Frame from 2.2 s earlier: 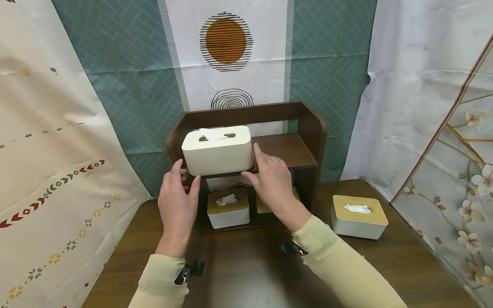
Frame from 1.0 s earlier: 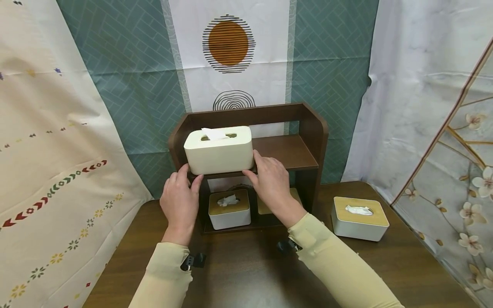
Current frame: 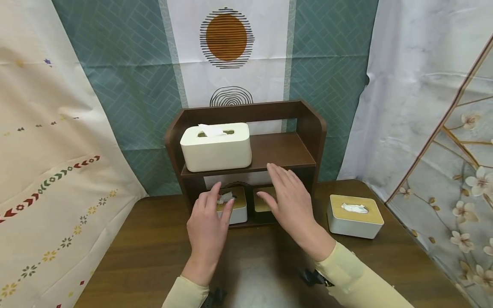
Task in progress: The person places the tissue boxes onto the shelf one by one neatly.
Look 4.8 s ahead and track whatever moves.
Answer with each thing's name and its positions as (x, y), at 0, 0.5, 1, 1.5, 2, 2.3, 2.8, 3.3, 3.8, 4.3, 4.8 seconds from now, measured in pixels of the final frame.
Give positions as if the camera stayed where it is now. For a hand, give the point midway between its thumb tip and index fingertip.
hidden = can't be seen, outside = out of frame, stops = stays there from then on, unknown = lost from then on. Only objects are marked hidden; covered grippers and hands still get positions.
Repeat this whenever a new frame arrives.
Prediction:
left hand: (225, 193) (246, 203) (271, 211) (292, 216) (314, 219) (324, 219) (333, 220) (336, 218) stops
right hand: (261, 180) (279, 201) (301, 212) (325, 218) (353, 221) (361, 219) (369, 219) (372, 223) stops

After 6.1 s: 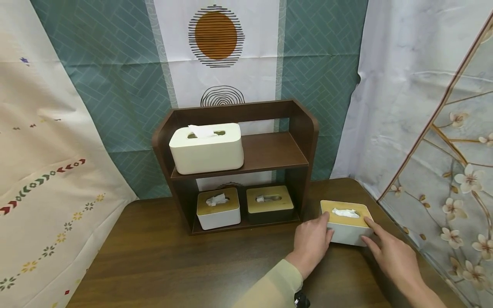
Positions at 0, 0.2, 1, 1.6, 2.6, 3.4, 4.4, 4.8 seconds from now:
white rectangular tissue box with wooden lid: (346, 222) (347, 221) (342, 219) (330, 213) (293, 174) (281, 154) (279, 150) (278, 149)
left hand: (330, 224) (330, 224) (323, 225) (308, 221) (269, 187) (258, 162) (256, 175) (256, 178)
right hand: (364, 229) (366, 229) (364, 229) (353, 223) (314, 183) (299, 159) (304, 165) (302, 170)

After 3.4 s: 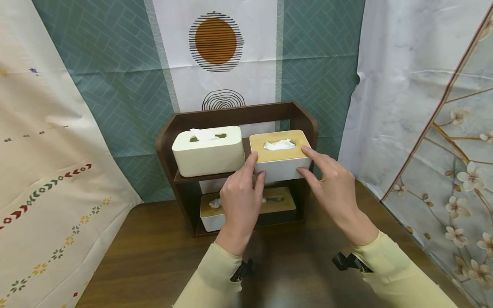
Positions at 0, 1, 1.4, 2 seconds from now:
left hand: (258, 163) (257, 177) stops
right hand: (299, 160) (304, 166) (302, 171) (299, 165)

